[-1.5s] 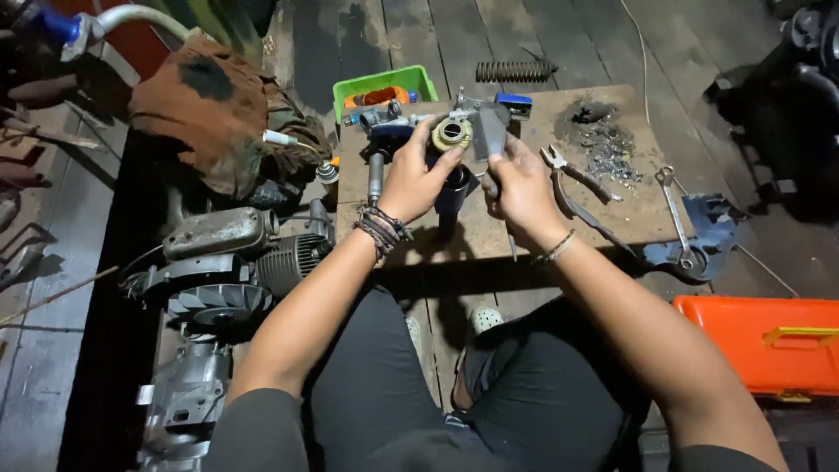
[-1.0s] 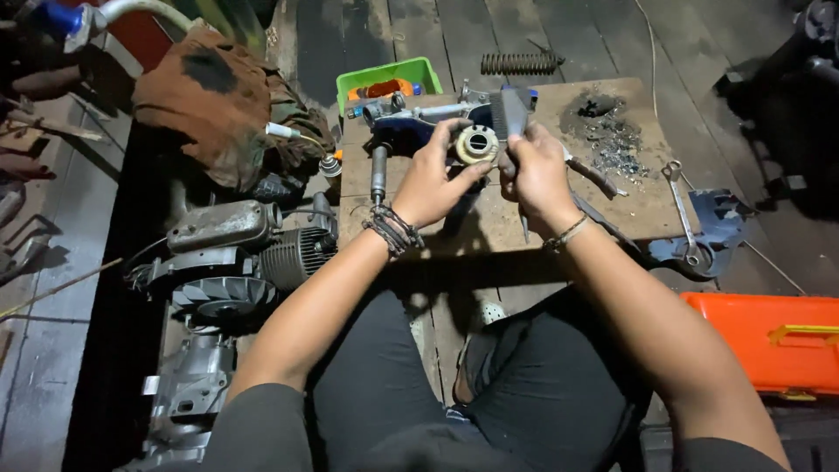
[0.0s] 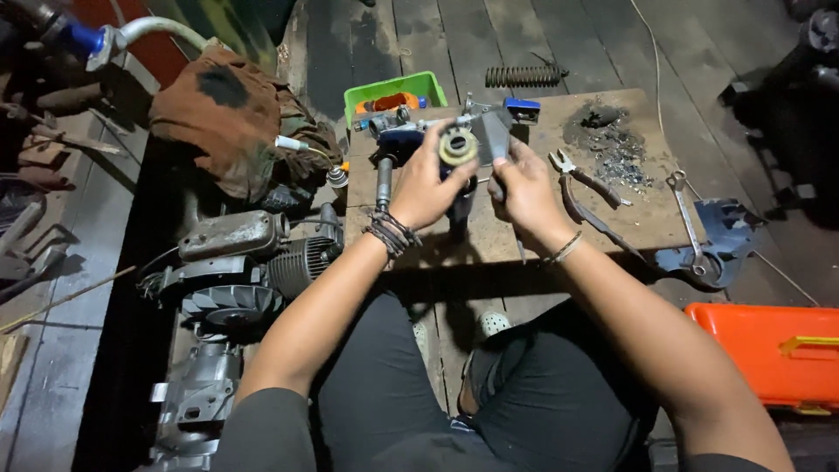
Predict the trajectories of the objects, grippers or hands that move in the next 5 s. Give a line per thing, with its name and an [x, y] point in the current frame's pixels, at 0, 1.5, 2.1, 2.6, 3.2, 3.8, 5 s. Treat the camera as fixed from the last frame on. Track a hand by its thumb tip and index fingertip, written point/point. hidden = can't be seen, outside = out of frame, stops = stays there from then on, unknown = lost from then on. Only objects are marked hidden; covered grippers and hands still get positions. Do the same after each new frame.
handlebar tube with cream pulley and blue housing: [459, 163] [476, 171] [453, 158] [462, 161] [472, 168] [453, 163] [476, 170]
flat gray metal file: [502, 164] [515, 158] [500, 169] [507, 158] [517, 164] [502, 168] [518, 159]
left hand: [479, 165]/[458, 122] [491, 182]/[477, 136] [472, 159]/[448, 122] [478, 167]/[462, 127] [487, 180]/[474, 136] [468, 164]/[450, 127] [488, 182]/[477, 131]
right hand: [498, 159]/[499, 137] [512, 143]/[507, 130] [493, 158]/[493, 139] [504, 153]/[501, 136] [519, 154]/[515, 145] [506, 157]/[503, 147] [520, 151]/[517, 138]

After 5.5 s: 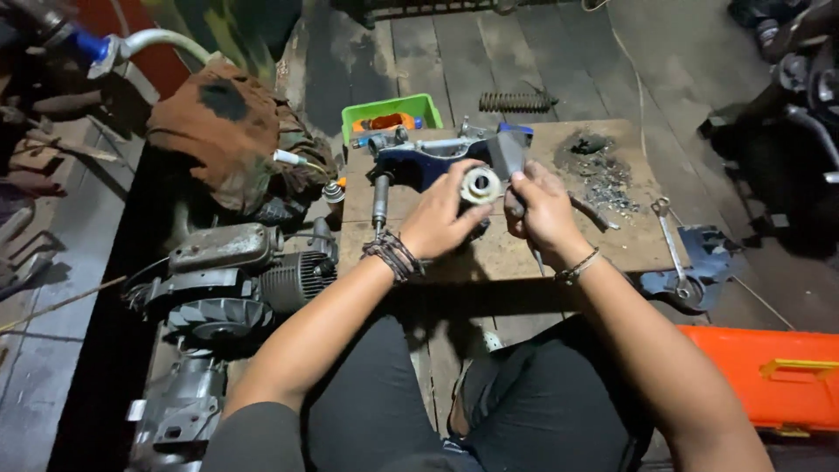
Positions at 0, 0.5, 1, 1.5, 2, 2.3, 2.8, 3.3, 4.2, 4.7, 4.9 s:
handlebar tube with cream pulley and blue housing: [478, 195] [460, 183] [456, 181] [452, 177] [463, 183] [455, 181] [451, 183] [458, 185] [456, 183] [465, 189] [472, 193]
flat gray metal file: [518, 181] [506, 186] [502, 190] [498, 193] [507, 187] [496, 190] [499, 188] [506, 185] [504, 188] [507, 186] [511, 182]
left hand: [489, 211]/[481, 164] [471, 189]/[458, 152] [469, 187]/[455, 146] [464, 180]/[445, 142] [481, 192]/[461, 149] [471, 188]/[452, 146] [467, 186]/[455, 150] [473, 193]/[463, 156] [477, 188]/[458, 150] [483, 197]/[473, 157] [492, 204]/[484, 160]
right hand: [517, 173]/[513, 164] [504, 179]/[497, 168] [503, 182]/[497, 169] [499, 184]/[493, 172] [504, 180]/[498, 165] [505, 180]/[499, 167] [498, 180]/[491, 169] [504, 180]/[497, 170] [505, 181]/[498, 167] [508, 179]/[502, 164] [514, 173]/[510, 161]

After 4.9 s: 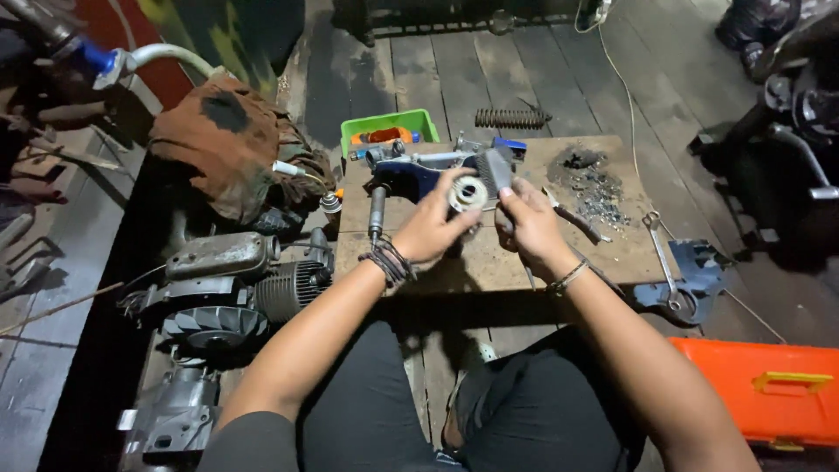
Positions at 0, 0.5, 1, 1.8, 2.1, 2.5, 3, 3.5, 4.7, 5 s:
handlebar tube with cream pulley and blue housing: [465, 205] [454, 194] [451, 193] [467, 181] [479, 185] [472, 158] [486, 181] [452, 170] [470, 182] [463, 178]
flat gray metal file: [505, 195] [499, 204] [496, 206] [513, 197] [517, 182] [510, 161] [525, 173] [499, 187] stops
left hand: [485, 215]/[478, 173] [466, 199]/[458, 160] [469, 196]/[451, 162] [489, 190]/[466, 155] [498, 196]/[479, 156] [494, 161]/[473, 130] [501, 196]/[486, 155] [468, 179]/[453, 145] [481, 194]/[471, 158] [474, 189]/[465, 154]
right hand: [507, 186]/[503, 175] [498, 195]/[490, 184] [493, 196]/[485, 187] [516, 189]/[511, 182] [514, 174]/[509, 170] [514, 152]/[502, 151] [520, 163]/[512, 156] [497, 180]/[487, 173] [511, 182]/[503, 181] [505, 180]/[497, 178]

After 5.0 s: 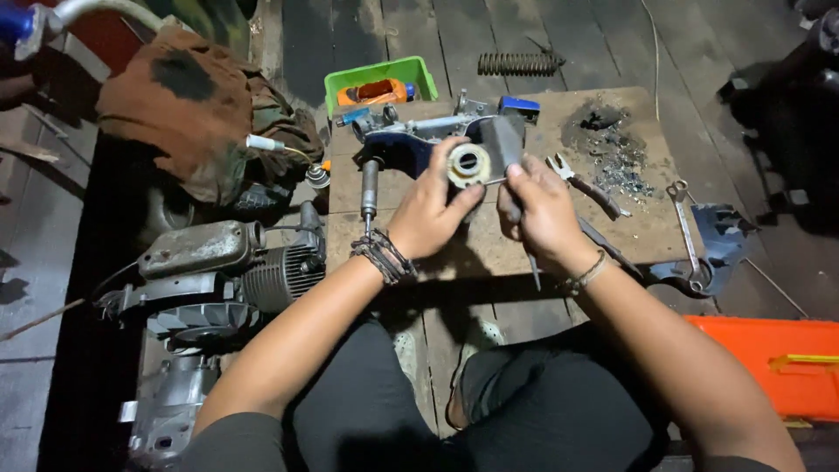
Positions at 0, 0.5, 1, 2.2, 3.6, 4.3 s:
handlebar tube with cream pulley and blue housing: [467, 174] [472, 182] [464, 175] [469, 175] [468, 181] [440, 164]
flat gray metal file: [513, 176] [516, 170] [512, 174] [519, 175] [517, 176] [501, 189]
left hand: [480, 189]/[469, 143] [486, 199]/[477, 148] [478, 190]/[466, 142] [484, 192]/[472, 144] [483, 199]/[468, 147] [456, 167]/[438, 127]
right hand: [516, 168]/[506, 163] [521, 159]/[515, 148] [513, 164]/[503, 160] [523, 167]/[513, 163] [519, 166]/[507, 162] [500, 180]/[491, 176]

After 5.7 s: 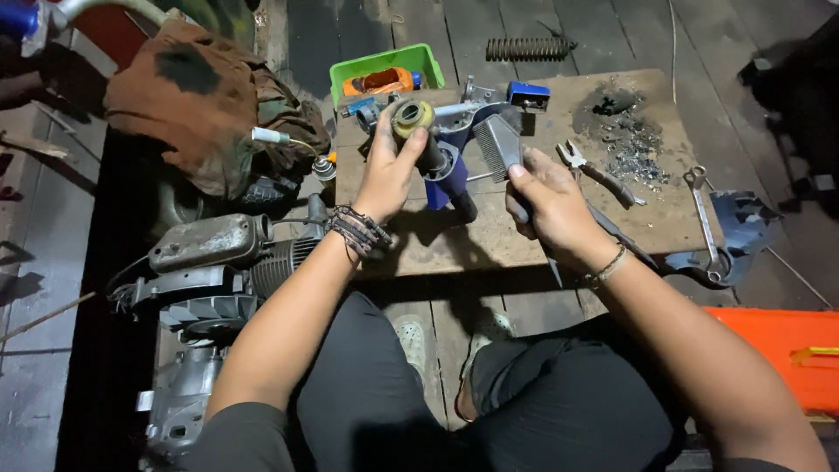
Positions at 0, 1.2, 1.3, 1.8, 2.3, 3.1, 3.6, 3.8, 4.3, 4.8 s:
handlebar tube with cream pulley and blue housing: [435, 160] [451, 164] [454, 164] [464, 167] [472, 171] [494, 187] [480, 169] [468, 163] [474, 159] [483, 173]
flat gray metal file: [515, 176] [527, 166] [526, 166] [530, 165] [527, 168] [532, 164] [531, 162] [528, 168] [526, 161] [530, 160]
left hand: [425, 130]/[408, 101] [444, 153]/[439, 110] [452, 158]/[446, 112] [466, 171]/[463, 120] [473, 181]/[472, 126] [495, 207]/[486, 152] [477, 176]/[477, 131] [456, 162]/[458, 124] [472, 165]/[461, 126] [489, 184]/[476, 133]
right hand: [514, 166]/[503, 161] [524, 157]/[518, 129] [525, 160]/[518, 129] [530, 159]/[523, 129] [530, 177]/[533, 116] [530, 168]/[537, 127] [531, 165]/[539, 126] [528, 170]/[534, 133] [528, 160]/[536, 128] [527, 162]/[537, 98]

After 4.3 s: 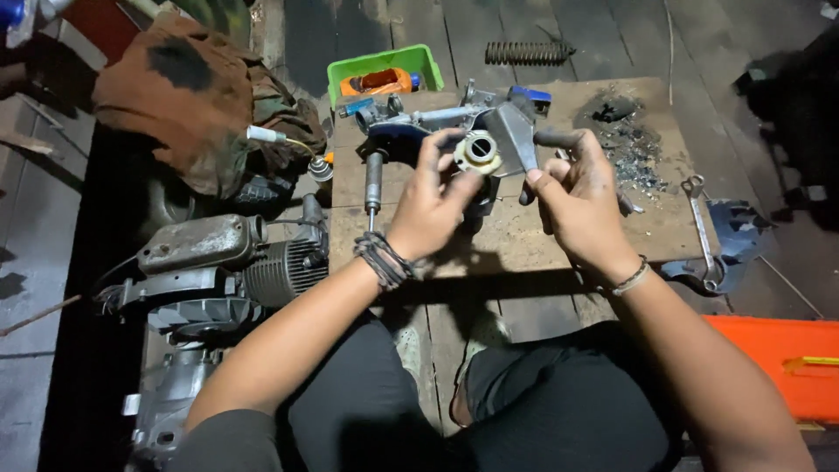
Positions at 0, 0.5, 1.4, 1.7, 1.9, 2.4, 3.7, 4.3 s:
handlebar tube with cream pulley and blue housing: [478, 168] [488, 182] [478, 173] [487, 180] [468, 170] [491, 182] [481, 169] [478, 175]
flat gray metal file: [531, 170] [536, 170] [528, 181] [532, 175] [517, 185] [535, 172] [525, 178] [530, 183]
left hand: [477, 174]/[465, 134] [494, 194]/[482, 142] [476, 175]/[474, 127] [494, 193]/[488, 139] [472, 172]/[462, 126] [493, 191]/[495, 145] [488, 177]/[475, 126] [480, 173]/[471, 132]
right hand: [533, 170]/[542, 137] [533, 172]/[544, 107] [521, 179]/[538, 115] [527, 176]/[546, 114] [519, 178]/[541, 109] [529, 170]/[552, 103] [525, 178]/[542, 118] [530, 187]/[536, 126]

